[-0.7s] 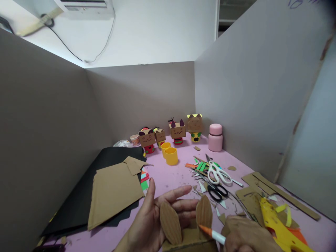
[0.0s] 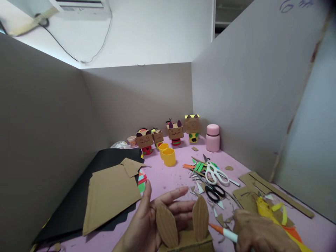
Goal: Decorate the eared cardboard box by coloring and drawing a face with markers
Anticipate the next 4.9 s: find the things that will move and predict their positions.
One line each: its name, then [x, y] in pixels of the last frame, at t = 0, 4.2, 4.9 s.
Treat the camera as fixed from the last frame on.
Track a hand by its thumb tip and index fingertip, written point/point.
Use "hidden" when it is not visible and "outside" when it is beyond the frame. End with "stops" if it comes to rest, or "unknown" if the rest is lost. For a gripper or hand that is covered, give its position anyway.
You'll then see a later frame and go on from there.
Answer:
eared cardboard box: [186, 243] [186, 236] [186, 236]

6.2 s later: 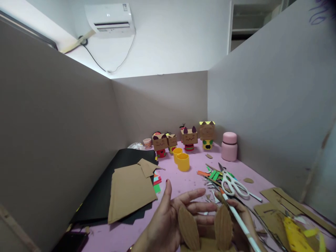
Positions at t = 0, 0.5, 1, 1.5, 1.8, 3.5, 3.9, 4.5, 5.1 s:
eared cardboard box: [207, 245] [206, 237] [213, 214] [185, 195] [185, 195] [185, 200] [185, 200] [185, 200] [186, 196]
white marker with orange tip: [239, 220] [233, 224] [244, 204] [229, 211] [226, 213] [233, 228] [234, 230] [233, 226] [233, 223]
left hand: [171, 182]/[206, 192] [162, 173]/[188, 176] [205, 235]/[194, 181] [185, 205]/[174, 178] [185, 206]/[171, 178] unknown
right hand: [229, 215]/[212, 198] [228, 208]/[216, 203] [230, 222]/[235, 186] [212, 214]/[220, 193] [209, 218]/[215, 196] [220, 220]/[224, 234] [220, 220]/[222, 233] [219, 215]/[220, 230] [216, 213]/[217, 222]

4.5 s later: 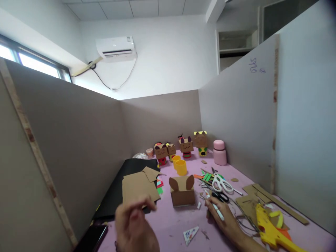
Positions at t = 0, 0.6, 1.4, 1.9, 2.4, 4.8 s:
eared cardboard box: [183, 193] [183, 191] [182, 190] [184, 200] [187, 201] [187, 201]
white marker with orange tip: [216, 209] [217, 207] [220, 206] [207, 194] [225, 201] [217, 210]
left hand: [136, 191]/[140, 186] [182, 195]/[169, 179] [178, 197]/[172, 182] [179, 208]/[179, 189] [180, 208]/[176, 190] [180, 217]/[172, 190]
right hand: [207, 201]/[208, 213] [205, 201]/[207, 209] [210, 196]/[208, 202] [196, 201]/[201, 189] [213, 192]/[211, 192] [206, 205]/[205, 199]

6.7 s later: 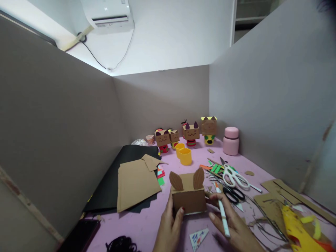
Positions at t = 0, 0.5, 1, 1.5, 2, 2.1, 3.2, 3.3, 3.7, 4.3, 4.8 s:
eared cardboard box: [188, 196] [189, 196] [190, 196] [191, 197] [194, 198] [195, 198] [193, 198] stops
white marker with orange tip: [222, 211] [225, 210] [227, 211] [230, 212] [232, 210] [232, 209] [228, 210] [228, 211] [226, 210] [224, 206] [222, 206]
right hand: [210, 212]/[210, 201] [212, 211]/[211, 200] [214, 209]/[213, 200] [215, 209]/[215, 201] [216, 205]/[216, 198] [216, 204]/[216, 198] [213, 209]/[213, 200] [213, 209]/[213, 200] [212, 209]/[212, 200] [211, 206]/[211, 197] [209, 203]/[208, 195]

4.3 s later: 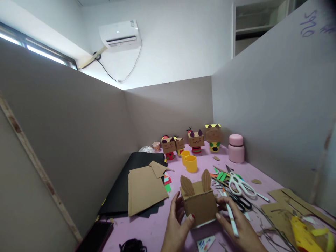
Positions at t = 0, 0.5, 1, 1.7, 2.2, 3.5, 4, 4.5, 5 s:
left hand: [190, 214]/[179, 193] [187, 214]/[178, 194] [189, 210]/[179, 193] [189, 211]/[180, 193] [189, 209]/[181, 192] [187, 207]/[180, 192] [186, 206]/[179, 192] [186, 206]/[179, 191] [190, 207]/[180, 191]

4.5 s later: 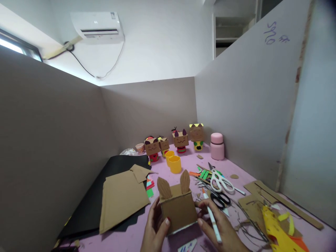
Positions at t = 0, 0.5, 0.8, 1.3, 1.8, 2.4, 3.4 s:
white marker with orange tip: [212, 217] [214, 218] [214, 217] [215, 219] [214, 217] [213, 219] [218, 220]
left hand: [166, 214]/[161, 197] [170, 214]/[162, 197] [171, 215]/[163, 197] [170, 216]/[161, 197] [170, 213]/[160, 197] [172, 219]/[163, 197] [167, 216]/[162, 201]

